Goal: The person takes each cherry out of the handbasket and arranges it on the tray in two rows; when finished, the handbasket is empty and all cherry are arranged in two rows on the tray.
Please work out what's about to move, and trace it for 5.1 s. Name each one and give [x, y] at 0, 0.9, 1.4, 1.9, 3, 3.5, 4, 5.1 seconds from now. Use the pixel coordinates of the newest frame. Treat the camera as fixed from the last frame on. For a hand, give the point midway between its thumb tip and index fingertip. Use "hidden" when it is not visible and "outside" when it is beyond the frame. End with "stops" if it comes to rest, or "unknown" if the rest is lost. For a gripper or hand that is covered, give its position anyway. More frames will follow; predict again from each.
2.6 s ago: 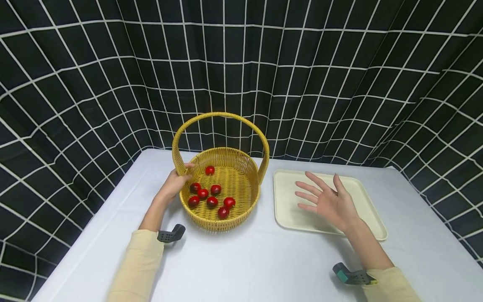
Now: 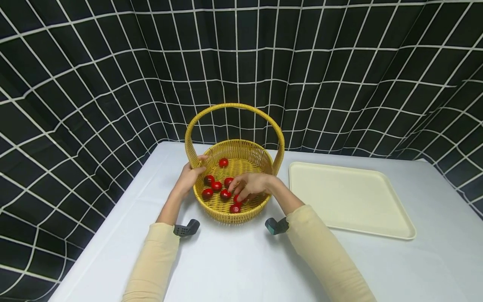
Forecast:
red cherry: [239, 199] [235, 200] [236, 184] [239, 177] [284, 159] [303, 158] [308, 168] [305, 177]
right hand: [239, 197] [239, 201] [239, 186] [241, 178] [288, 157] [308, 157] [314, 166] [312, 174]

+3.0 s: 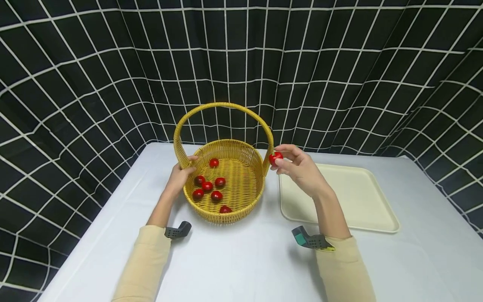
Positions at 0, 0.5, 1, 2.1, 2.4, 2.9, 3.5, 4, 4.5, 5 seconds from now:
red cherry: [275, 159] [293, 157] [298, 167] [295, 176] stops
right hand: [279, 156] [298, 156] [304, 164] [302, 173] [309, 171] [315, 172] [325, 165] [329, 151] [327, 144] [326, 140]

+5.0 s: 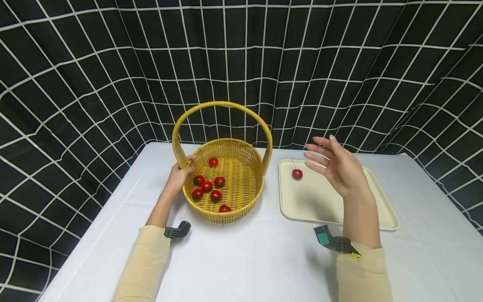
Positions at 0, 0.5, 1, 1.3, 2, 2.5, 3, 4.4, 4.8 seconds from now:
red cherry: [224, 209] [224, 209] [224, 209] [224, 209] [224, 209] [224, 209] [224, 209] [221, 188] [232, 181]
right hand: [326, 138] [305, 143] [270, 156] [254, 164] [231, 175] [223, 190] [220, 202] [223, 185] [233, 179]

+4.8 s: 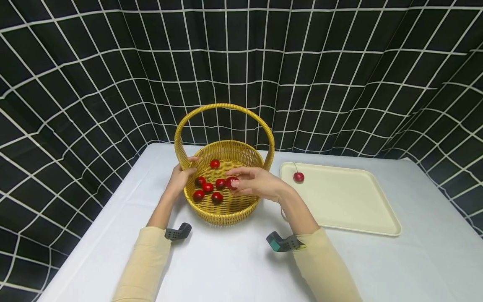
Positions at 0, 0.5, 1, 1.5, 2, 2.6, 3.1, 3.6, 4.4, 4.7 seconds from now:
red cherry: [232, 183] [249, 180] [266, 176] [285, 165] [306, 159] [314, 170] [314, 176] stops
right hand: [234, 181] [252, 180] [268, 173] [290, 161] [312, 156] [321, 167] [322, 173] stops

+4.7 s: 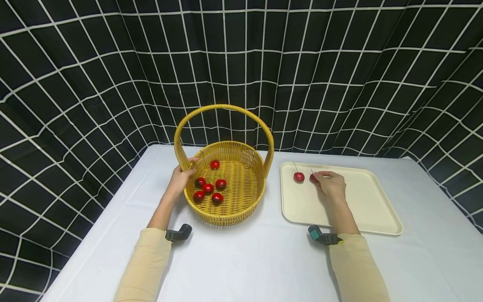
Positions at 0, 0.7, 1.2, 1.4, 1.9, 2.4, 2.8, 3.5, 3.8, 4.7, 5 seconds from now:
right hand: [323, 175] [327, 173] [339, 168] [344, 163] [351, 149] [344, 140] [338, 140] [310, 146] [291, 151] [245, 166] [239, 169]

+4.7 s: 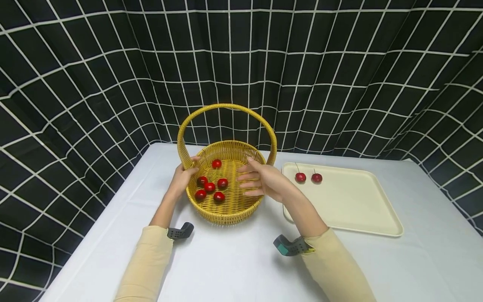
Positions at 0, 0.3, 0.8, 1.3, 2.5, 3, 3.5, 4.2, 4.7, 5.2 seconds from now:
red cherry: [219, 197] [219, 197] [219, 197] [219, 197] [209, 208] [211, 208] [210, 207] [213, 202] [218, 193] [226, 190]
right hand: [247, 166] [242, 169] [233, 180] [227, 185] [214, 199] [213, 201] [212, 207] [214, 204] [219, 193] [228, 189]

